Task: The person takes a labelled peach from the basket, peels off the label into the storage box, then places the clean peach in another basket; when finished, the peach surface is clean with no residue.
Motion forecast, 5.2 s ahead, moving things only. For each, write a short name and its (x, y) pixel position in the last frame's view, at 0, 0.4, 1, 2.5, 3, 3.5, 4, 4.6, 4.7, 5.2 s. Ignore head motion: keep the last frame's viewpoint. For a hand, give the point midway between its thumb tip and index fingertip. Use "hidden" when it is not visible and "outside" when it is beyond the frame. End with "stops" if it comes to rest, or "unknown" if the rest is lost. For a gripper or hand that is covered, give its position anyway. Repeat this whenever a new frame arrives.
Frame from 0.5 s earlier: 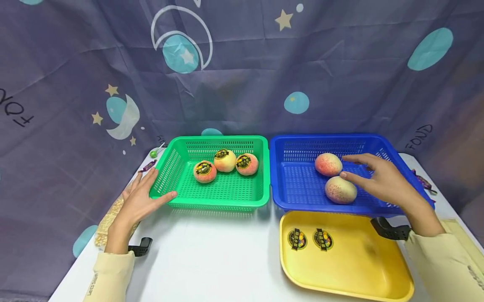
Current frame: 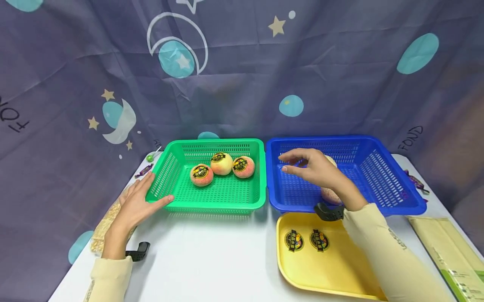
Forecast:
red-pink peach: (202, 175) (202, 175) (202, 175) (199, 185) (201, 187) (206, 184) (218, 174) (239, 200) (241, 206) (247, 238)
black and gold sticker label: (200, 172) (200, 172) (200, 172) (195, 182) (196, 184) (203, 180) (216, 171) (240, 197) (242, 203) (247, 235)
right hand: (288, 165) (248, 162) (216, 166) (201, 185) (201, 188) (206, 185) (219, 174) (241, 200) (243, 207) (248, 239)

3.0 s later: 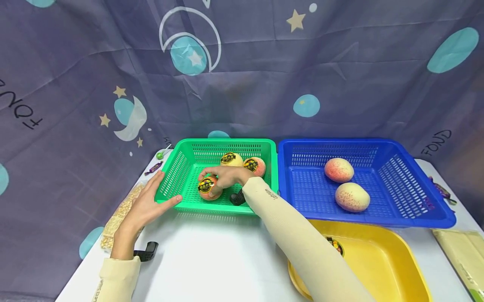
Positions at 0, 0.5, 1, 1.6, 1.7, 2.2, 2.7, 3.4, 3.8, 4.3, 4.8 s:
red-pink peach: (210, 188) (216, 185) (228, 176) (251, 205) (253, 212) (259, 245) (261, 242) (263, 244) stops
black and gold sticker label: (206, 185) (212, 181) (227, 172) (252, 201) (254, 208) (259, 242) (258, 240) (263, 243) (270, 246) (268, 252) (301, 246)
right hand: (211, 189) (216, 186) (229, 176) (252, 204) (254, 212) (259, 246) (262, 243) (266, 246) (266, 243) (267, 247) (301, 236)

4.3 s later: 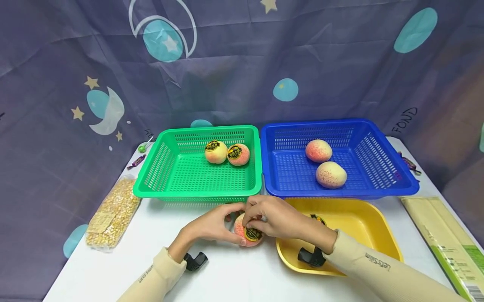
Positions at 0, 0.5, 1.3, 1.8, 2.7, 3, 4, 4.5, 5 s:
red-pink peach: (248, 230) (248, 229) (248, 227) (248, 226) (247, 228) (248, 228) (274, 201) (308, 144) (307, 136)
black and gold sticker label: (253, 232) (283, 224) (303, 253) (298, 256) stops
left hand: (256, 230) (255, 229) (255, 227) (255, 226) (253, 227) (255, 227) (280, 199) (316, 141) (316, 133)
right hand: (252, 229) (283, 215) (308, 251) (307, 250) (331, 222) (362, 184) (393, 169) (393, 170) unknown

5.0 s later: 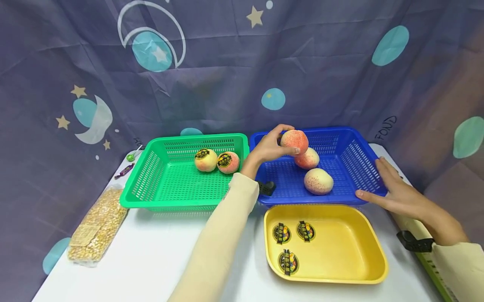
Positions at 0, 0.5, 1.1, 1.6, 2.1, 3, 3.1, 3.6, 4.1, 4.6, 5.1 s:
red-pink peach: (294, 143) (292, 152) (297, 153) (295, 163) stops
left hand: (304, 140) (301, 149) (307, 151) (305, 161) (306, 158) (293, 148) (287, 148) (230, 156) (166, 172) (149, 184) unknown

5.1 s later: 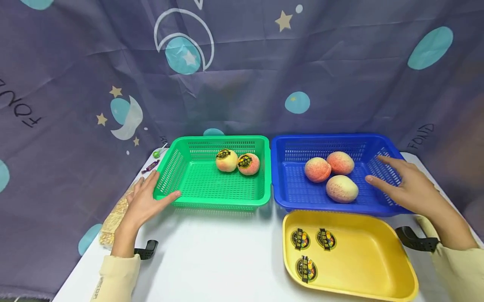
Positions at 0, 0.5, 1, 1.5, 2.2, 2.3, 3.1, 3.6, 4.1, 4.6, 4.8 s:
yellow peach: (227, 160) (227, 160) (227, 160) (227, 160) (227, 160) (226, 162) (226, 161) (222, 167) (214, 181) (214, 183) (212, 187)
black and gold sticker label: (223, 154) (223, 154) (223, 154) (223, 154) (223, 154) (222, 154) (224, 155) (218, 163) (210, 179) (209, 181) (205, 186)
right hand: (381, 167) (338, 164) (283, 152) (246, 150) (227, 149) (226, 150) (231, 155) (224, 167) (216, 180) stops

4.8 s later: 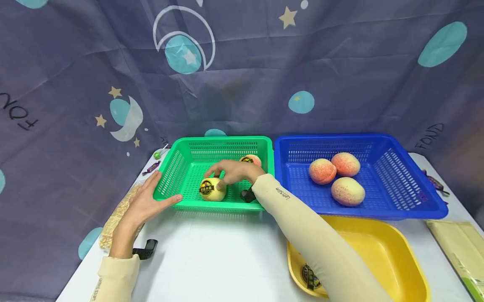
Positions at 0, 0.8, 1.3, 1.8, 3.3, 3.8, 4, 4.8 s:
yellow peach: (213, 190) (213, 179) (220, 180) (234, 203) (254, 239) (253, 237) (255, 239) (255, 245)
black and gold sticker label: (206, 188) (208, 175) (220, 176) (234, 200) (250, 235) (250, 234) (251, 237) (259, 247)
right hand: (217, 184) (214, 180) (222, 181) (237, 204) (256, 237) (263, 235) (263, 234) (257, 245)

